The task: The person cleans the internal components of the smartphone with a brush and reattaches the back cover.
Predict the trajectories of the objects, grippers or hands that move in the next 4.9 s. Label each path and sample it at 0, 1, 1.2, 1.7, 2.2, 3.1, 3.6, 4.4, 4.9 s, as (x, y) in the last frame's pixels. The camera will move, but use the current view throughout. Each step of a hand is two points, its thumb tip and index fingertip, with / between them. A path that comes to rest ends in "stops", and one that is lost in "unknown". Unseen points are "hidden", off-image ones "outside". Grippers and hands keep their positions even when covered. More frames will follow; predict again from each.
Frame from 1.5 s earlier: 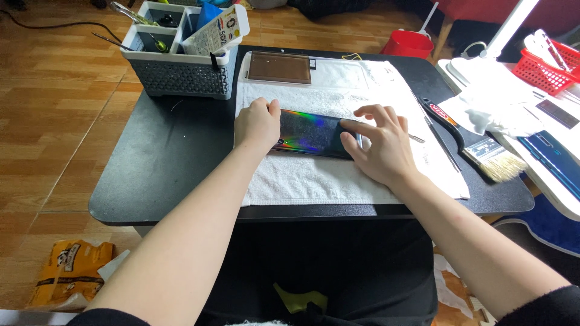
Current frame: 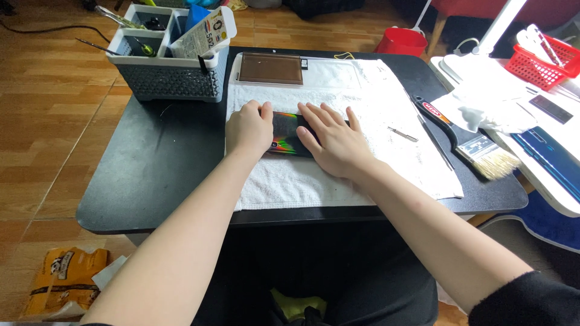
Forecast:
dark iridescent smartphone: (297, 134) (295, 118) (298, 115) (311, 114) (314, 116) (318, 121) (319, 120) (320, 122) (304, 110)
small black SIM tray: (304, 63) (304, 63) (304, 63) (304, 63) (304, 63) (304, 63) (304, 63) (306, 68) (322, 85)
left hand: (266, 105)/(263, 118) (247, 91)/(248, 103) (245, 88)/(248, 99) (260, 86)/(257, 96) (269, 90)/(267, 99) (291, 102)/(272, 107) (285, 106)/(271, 104) (290, 110)/(275, 108) (289, 117)/(269, 120)
right hand: (298, 128)/(300, 107) (343, 117)/(339, 116) (345, 117)/(341, 113) (357, 126)/(357, 114) (358, 130)/(358, 119) (364, 141)/(346, 120) (310, 73)/(306, 64) (307, 63)/(306, 50) (326, 80)/(326, 78)

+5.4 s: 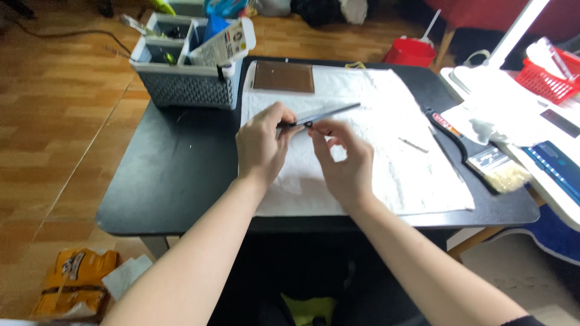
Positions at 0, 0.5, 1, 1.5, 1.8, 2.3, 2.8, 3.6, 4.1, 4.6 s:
right hand: (314, 132)/(311, 122) (315, 133)/(307, 126) (319, 131)/(311, 124) (312, 133)/(306, 124) (347, 130)/(345, 106) (343, 140)/(322, 127) (338, 143)/(317, 133) (333, 144)/(313, 133) (329, 144)/(309, 132) (326, 144)/(309, 134)

